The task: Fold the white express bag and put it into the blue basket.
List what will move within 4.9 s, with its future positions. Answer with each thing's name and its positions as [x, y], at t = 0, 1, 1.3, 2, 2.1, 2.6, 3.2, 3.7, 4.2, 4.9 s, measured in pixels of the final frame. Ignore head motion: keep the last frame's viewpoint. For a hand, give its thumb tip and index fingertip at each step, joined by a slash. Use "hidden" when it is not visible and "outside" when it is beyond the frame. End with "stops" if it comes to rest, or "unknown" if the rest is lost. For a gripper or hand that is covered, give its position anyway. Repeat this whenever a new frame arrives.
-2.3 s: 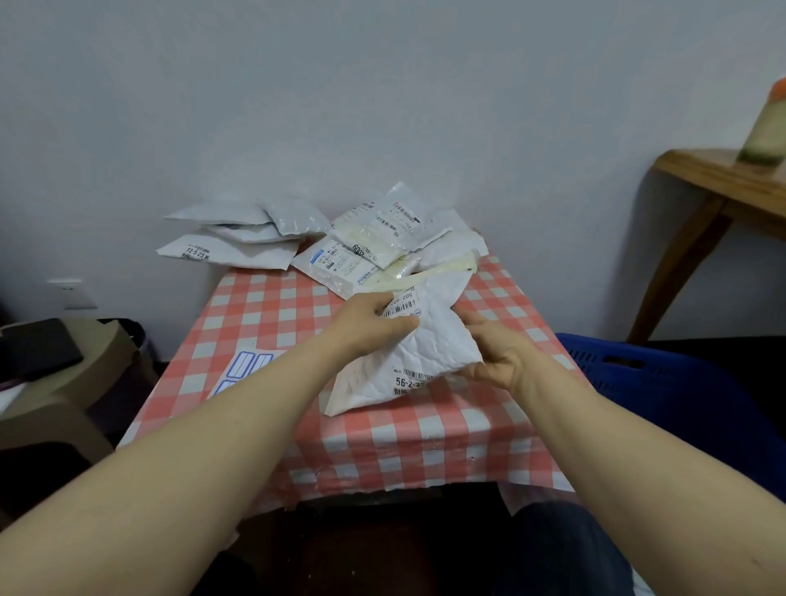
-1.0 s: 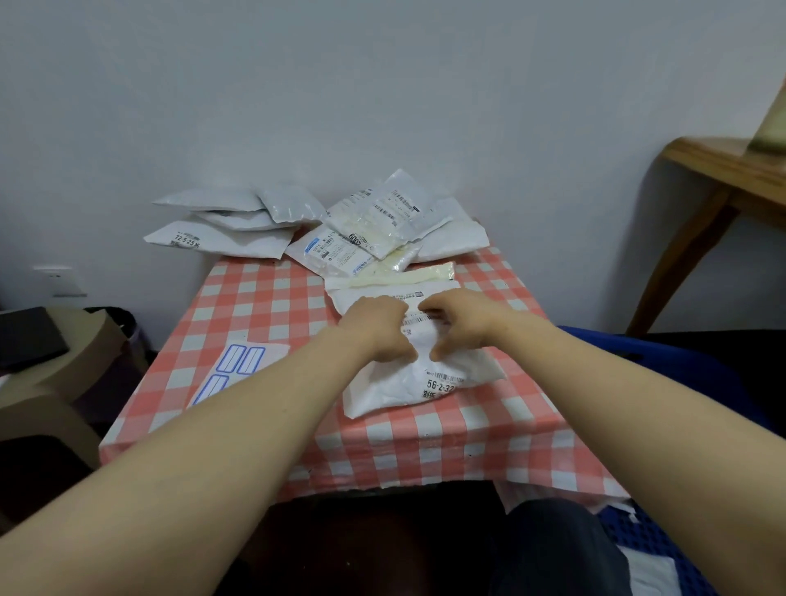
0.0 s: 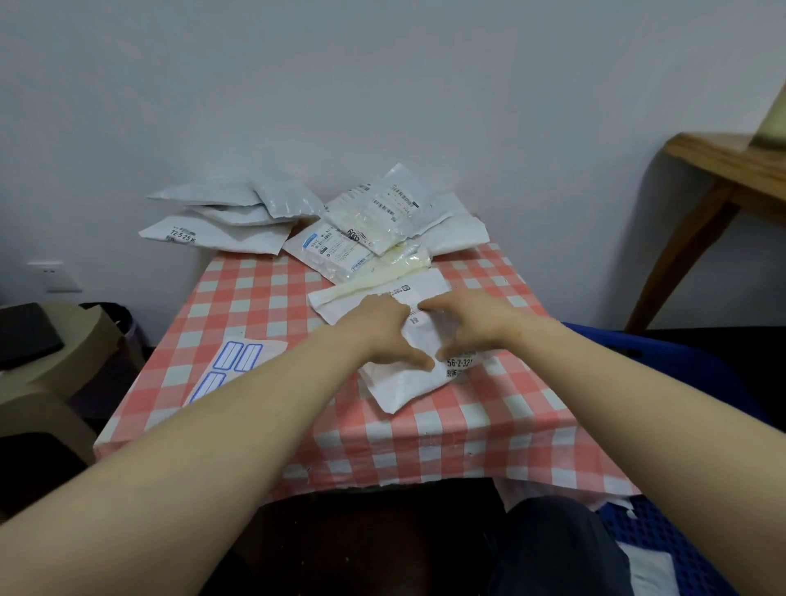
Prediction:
left hand: [435, 363]/[400, 333] [420, 355]/[398, 346] [428, 386]/[405, 327] [441, 352]/[419, 352] [423, 317]/[404, 343] [408, 339]/[395, 328] [396, 312]/[399, 295] [418, 337]/[408, 312] [417, 352]/[414, 331] [421, 335]/[403, 326]
right hand: [439, 354]/[418, 300] [433, 356]/[425, 300] [449, 384]/[428, 339] [441, 357]/[440, 348] [444, 322]/[439, 332] [432, 340]/[410, 316] [425, 315]/[420, 298] [434, 355]/[424, 340] [445, 361]/[424, 352] [453, 312]/[453, 307]

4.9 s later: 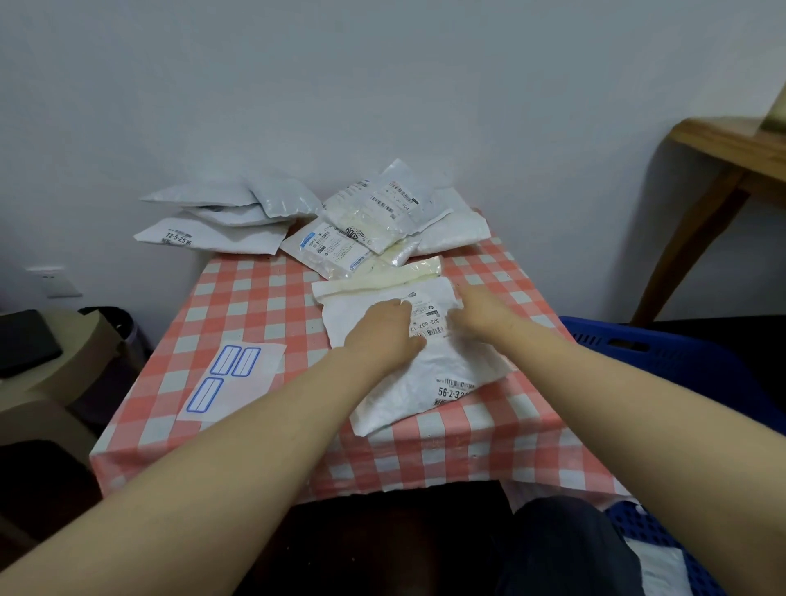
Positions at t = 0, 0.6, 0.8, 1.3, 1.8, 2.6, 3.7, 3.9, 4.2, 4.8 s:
left hand: [422, 335]/[403, 325] [399, 330]/[406, 321] [398, 318]/[414, 312] [389, 342]/[384, 334] [393, 331]/[403, 326] [408, 355]/[386, 351] [405, 357]/[395, 345] [407, 363]/[399, 346] [407, 369]/[385, 315] [417, 385]/[398, 361]
right hand: [455, 310]/[454, 304] [432, 321]/[427, 313] [436, 308]/[431, 302] [424, 328]/[414, 322] [430, 342]/[424, 341] [413, 399]/[409, 311] [407, 399]/[400, 352] [410, 395]/[398, 348] [413, 405]/[401, 340] [429, 393]/[412, 343]

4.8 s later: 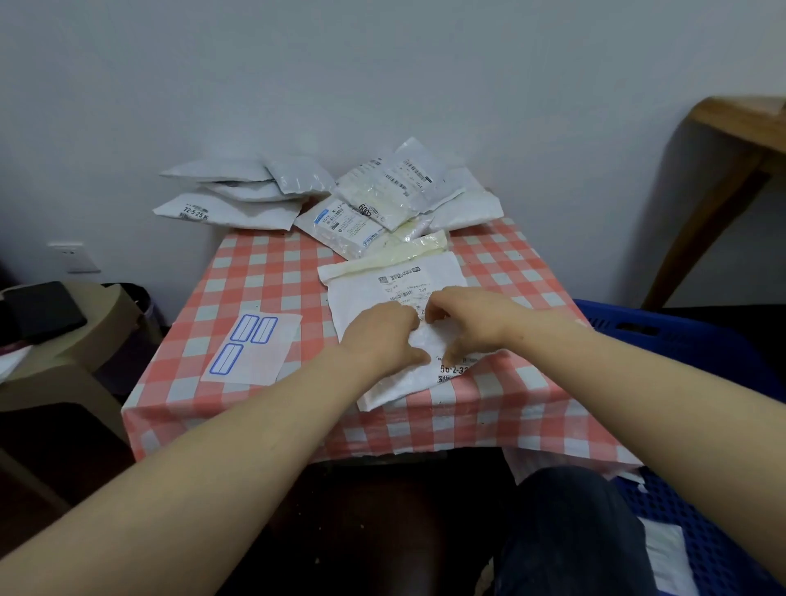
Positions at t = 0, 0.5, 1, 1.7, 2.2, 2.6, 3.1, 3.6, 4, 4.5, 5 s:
left hand: [429, 354]/[411, 331] [443, 358]/[425, 328] [448, 360]/[432, 313] [450, 364]/[436, 344] [429, 340]/[426, 327] [432, 356]/[435, 313] [428, 329]/[424, 300] [426, 374]/[426, 330] [413, 324]/[407, 329] [433, 323]/[430, 311] [431, 333]/[415, 302]
right hand: [441, 362]/[425, 314] [452, 366]/[438, 311] [451, 343]/[442, 319] [462, 356]/[448, 337] [452, 358]/[441, 330] [455, 360]/[442, 327] [457, 327]/[450, 322] [447, 372]/[438, 320] [452, 327]/[445, 310] [450, 334]/[444, 329] [448, 322]/[446, 318]

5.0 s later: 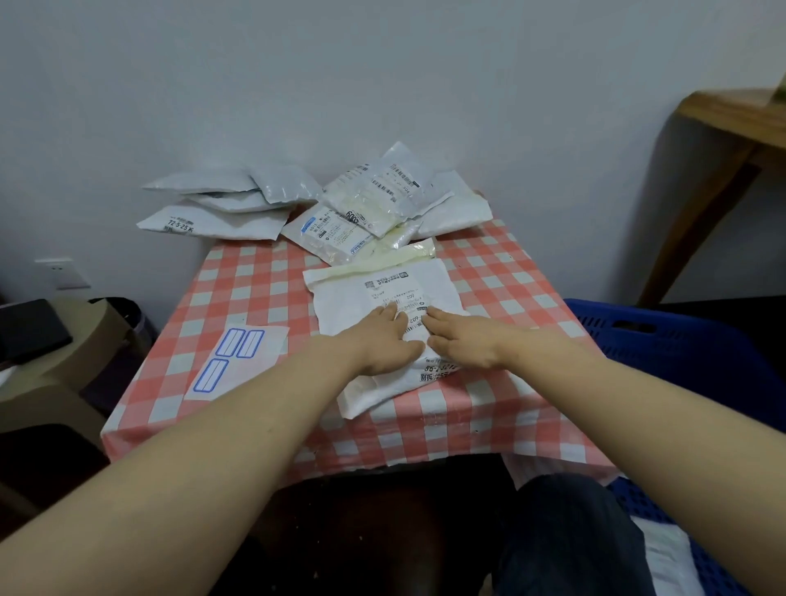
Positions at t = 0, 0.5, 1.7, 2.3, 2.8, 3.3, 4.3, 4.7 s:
left hand: [419, 341]/[404, 310] [407, 337]/[401, 322] [412, 347]/[404, 319] [405, 331]/[392, 300] [403, 333]/[391, 301] [389, 295]/[377, 270] [394, 305]/[382, 280] [406, 326]/[390, 300]
right hand: [436, 330]/[436, 324] [425, 363]/[421, 332] [427, 347]/[426, 343] [407, 320]/[404, 295] [406, 321]/[401, 299] [395, 280]/[394, 269] [396, 277]/[392, 273] [418, 324]/[420, 307]

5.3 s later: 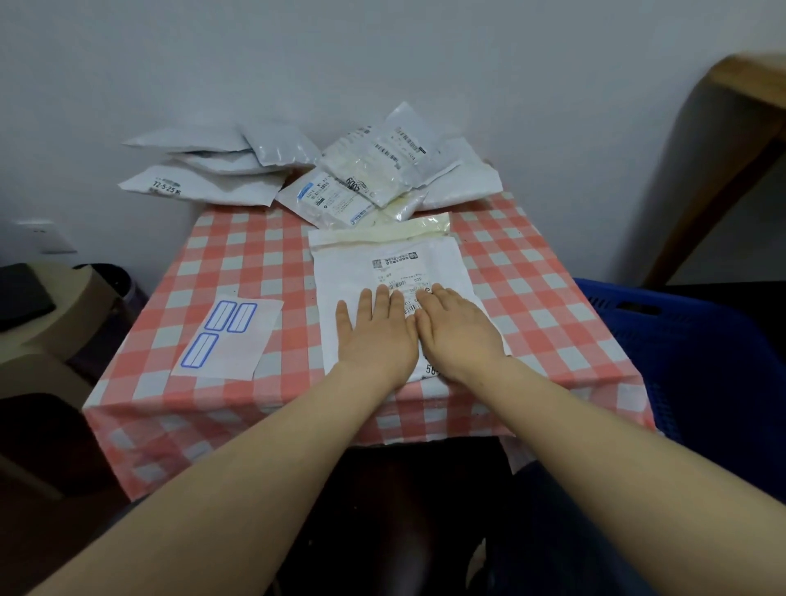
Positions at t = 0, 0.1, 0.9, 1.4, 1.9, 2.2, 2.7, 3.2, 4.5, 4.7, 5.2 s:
left hand: [407, 311]/[394, 284] [408, 313]/[394, 286] [395, 290]/[383, 266] [383, 275]/[361, 249] [385, 278]/[362, 254] [387, 276]/[362, 254] [386, 280]/[362, 254] [405, 305]/[394, 270] [385, 276]/[370, 265] [388, 280]/[373, 254] [397, 295]/[380, 267]
right hand: [420, 307]/[420, 288] [419, 310]/[418, 292] [402, 280]/[398, 264] [389, 267]/[393, 241] [393, 270]/[392, 253] [393, 268]/[391, 252] [391, 271]/[390, 255] [410, 293]/[418, 272] [416, 263]/[416, 257] [405, 272]/[405, 254] [428, 283]/[432, 277]

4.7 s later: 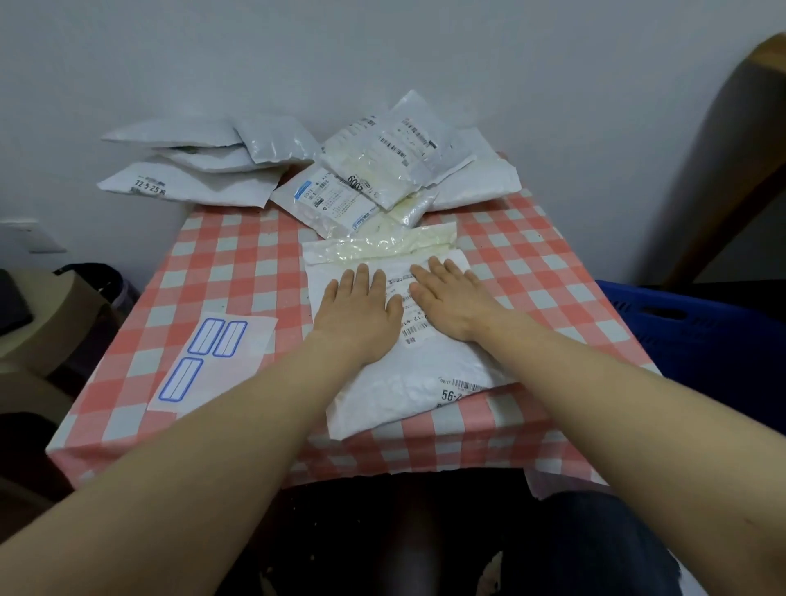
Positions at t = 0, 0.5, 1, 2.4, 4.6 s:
white express bag: [400, 328] [398, 322] [399, 326] [431, 308] [725, 530]
left hand: [394, 296]/[376, 265] [405, 316]/[384, 282] [406, 333]/[382, 295] [437, 317]/[389, 272] [776, 450]/[731, 421]
right hand: [412, 286]/[413, 264] [440, 303]/[443, 293] [439, 326]/[444, 295] [468, 315]/[479, 291] outside

